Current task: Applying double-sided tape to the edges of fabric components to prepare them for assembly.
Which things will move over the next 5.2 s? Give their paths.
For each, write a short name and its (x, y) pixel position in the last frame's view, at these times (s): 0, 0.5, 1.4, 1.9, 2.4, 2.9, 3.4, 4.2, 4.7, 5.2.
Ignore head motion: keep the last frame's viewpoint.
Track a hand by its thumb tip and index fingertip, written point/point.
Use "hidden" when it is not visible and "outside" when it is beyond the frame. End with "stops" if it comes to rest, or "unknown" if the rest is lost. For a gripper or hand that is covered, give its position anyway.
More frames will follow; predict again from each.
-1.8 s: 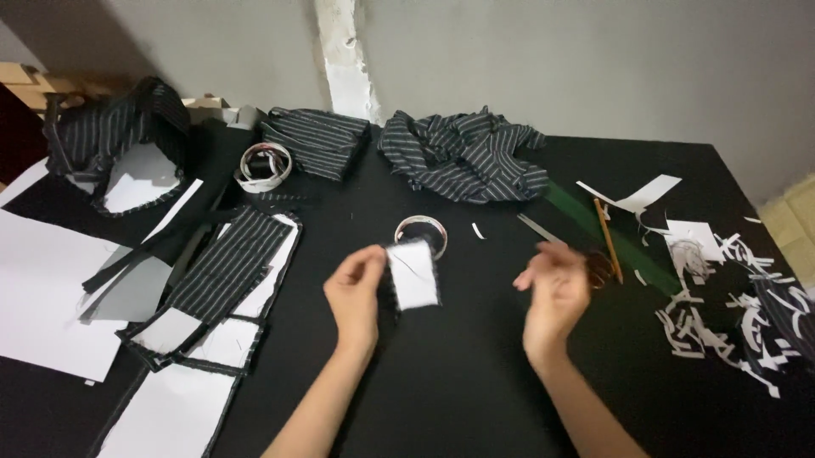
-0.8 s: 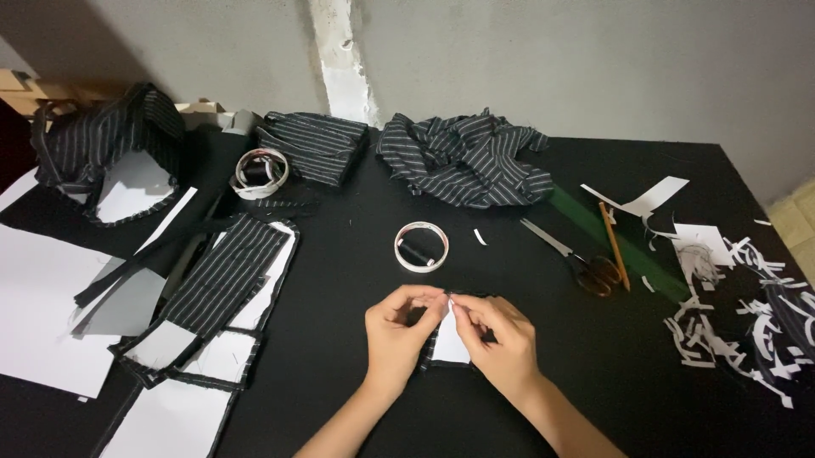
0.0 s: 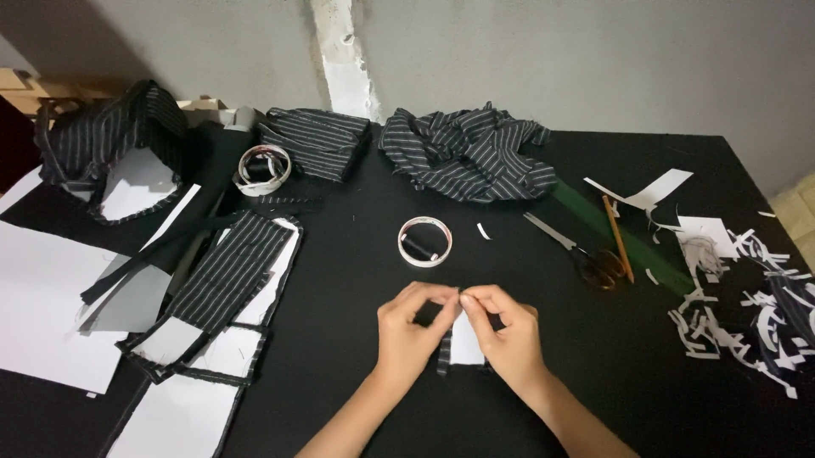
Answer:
small pinstriped fabric piece with white backing: (465, 338) (459, 337) (462, 346) (457, 341) (423, 319) (439, 330) (447, 341) (441, 349) (441, 353) (445, 355)
left hand: (459, 299)/(459, 296) (454, 298)/(454, 296) (465, 301)/(466, 297) (457, 299)/(460, 297) (416, 277)/(426, 283) (443, 290)/(449, 284) (451, 296)/(455, 292) (449, 302)/(457, 303) (450, 302)/(456, 305) (455, 305)/(462, 306)
right hand: (466, 300)/(461, 302) (465, 305)/(471, 322) (470, 289)/(460, 290) (556, 259)/(551, 252) (723, 258)/(714, 260) (477, 282)/(474, 281) (469, 292)/(465, 295) (466, 301)/(455, 300) stops

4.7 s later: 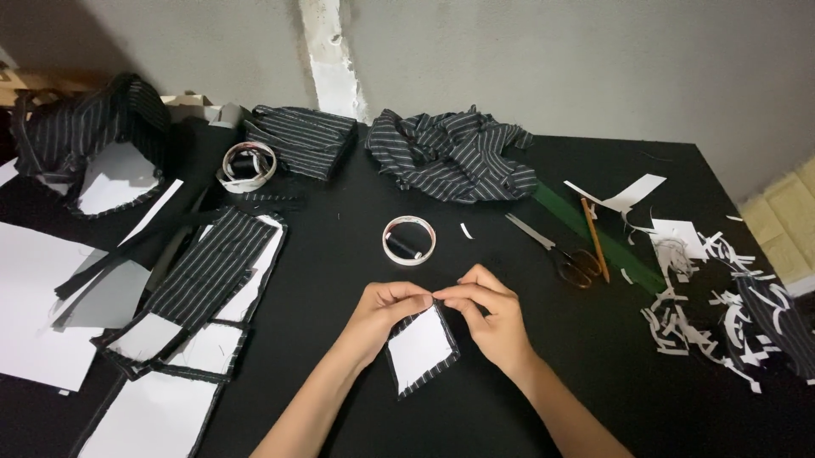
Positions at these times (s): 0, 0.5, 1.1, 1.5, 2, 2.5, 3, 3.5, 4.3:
small pinstriped fabric piece with white backing: (422, 349) (425, 351) (435, 354) (434, 339) (422, 348) (339, 272) (404, 285) (398, 299) (422, 314)
left hand: (431, 299)/(437, 302) (436, 302)/(443, 304) (441, 309)/(446, 311) (436, 297)/(440, 301) (433, 300)/(431, 304) (306, 252)/(311, 249) (387, 258)/(386, 248) (398, 273)/(401, 273) (429, 290)/(427, 282)
right hand: (445, 295)/(437, 295) (441, 298)/(437, 299) (457, 294)/(452, 299) (456, 287)/(449, 276) (438, 304)/(440, 311) (622, 241)/(616, 234) (584, 239)/(584, 230) (644, 232)/(654, 218) (445, 299)/(439, 288)

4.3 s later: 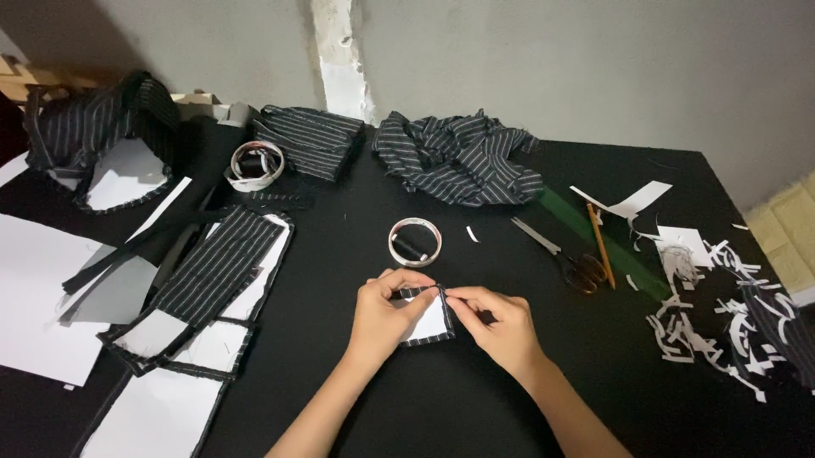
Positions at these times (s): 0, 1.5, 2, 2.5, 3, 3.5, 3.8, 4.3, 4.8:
small pinstriped fabric piece with white backing: (428, 317) (414, 308) (418, 299) (415, 297) (437, 289) (429, 302) (431, 314) (444, 317) (431, 316)
right hand: (451, 303)/(445, 291) (454, 289)/(453, 292) (456, 287)/(450, 280) (457, 290)/(452, 285) (457, 293)/(465, 312) (458, 299)/(462, 317) (459, 296)/(462, 314) (464, 284)/(452, 290) (567, 249)/(561, 245)

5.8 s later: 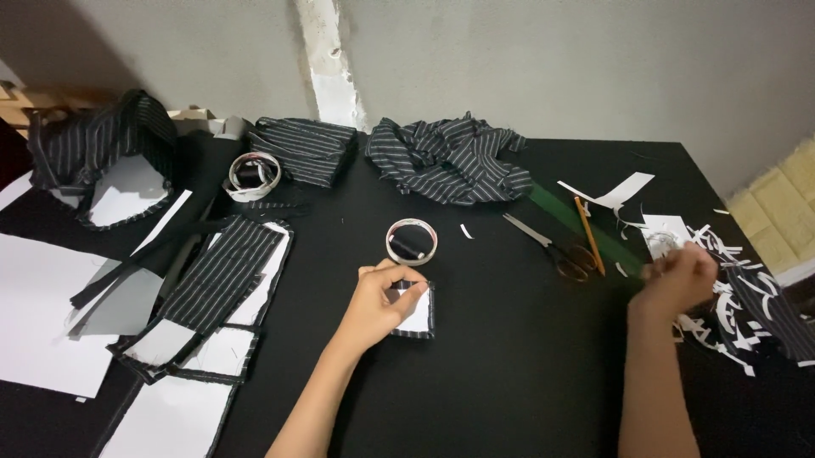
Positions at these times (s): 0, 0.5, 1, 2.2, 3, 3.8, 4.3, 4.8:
small pinstriped fabric piece with white backing: (414, 312) (430, 314) (431, 318) (427, 330) (432, 316) (353, 268) (431, 301) (435, 308)
left hand: (425, 286)/(430, 288) (436, 290)/(441, 288) (436, 293)/(443, 293) (444, 297)/(449, 302) (439, 290)/(443, 288) (343, 248)/(345, 250) (426, 280)/(424, 275) (439, 287)/(437, 283)
right hand: (679, 245)/(675, 249) (457, 281)/(453, 279) (452, 286)/(451, 287) (449, 296)/(449, 296) (451, 290)/(447, 283) (630, 235)/(621, 230) (465, 283)/(464, 275) (452, 289)/(449, 282)

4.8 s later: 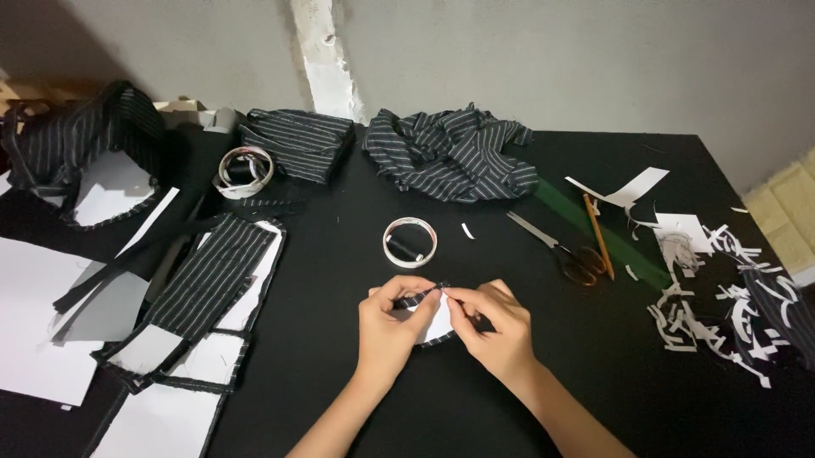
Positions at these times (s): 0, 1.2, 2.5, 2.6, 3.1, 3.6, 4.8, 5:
small pinstriped fabric piece with white backing: (432, 318) (417, 306) (429, 310) (424, 304) (429, 312) (435, 314) (430, 337) (430, 344)
left hand: (436, 295)/(435, 291) (439, 293)/(436, 291) (430, 288)/(433, 290) (421, 282)/(424, 286) (429, 289)/(433, 288) (438, 292)/(442, 297) (443, 312)/(448, 312) (446, 318)/(449, 319)
right hand: (451, 299)/(446, 292) (450, 298)/(449, 297) (582, 239)/(576, 234) (621, 235)/(614, 236) (554, 242)/(559, 226) (456, 288)/(452, 289) (454, 299)/(454, 305) (456, 304)/(457, 313)

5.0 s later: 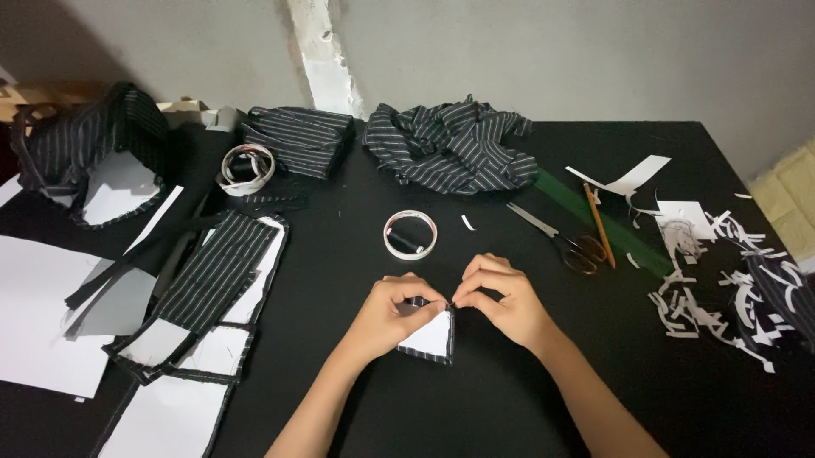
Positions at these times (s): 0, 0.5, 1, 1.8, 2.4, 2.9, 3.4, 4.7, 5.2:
small pinstriped fabric piece with white backing: (428, 333) (429, 337) (436, 327) (337, 256) (423, 293) (428, 300) (423, 293) (424, 304) (445, 302)
left hand: (443, 308)/(446, 308) (448, 307)/(451, 306) (444, 298)/(446, 300) (327, 241)/(330, 249) (422, 273)/(419, 268) (434, 283)/(429, 273) (435, 283)/(432, 276) (447, 289)/(447, 285) (446, 291)/(443, 296)
right hand: (453, 294)/(454, 303) (453, 300)/(452, 303) (455, 291)/(452, 288) (572, 228)/(571, 221) (472, 267)/(467, 265) (446, 283)/(441, 277) (446, 285)/(441, 278) (456, 280)/(453, 295) (453, 281)/(451, 290)

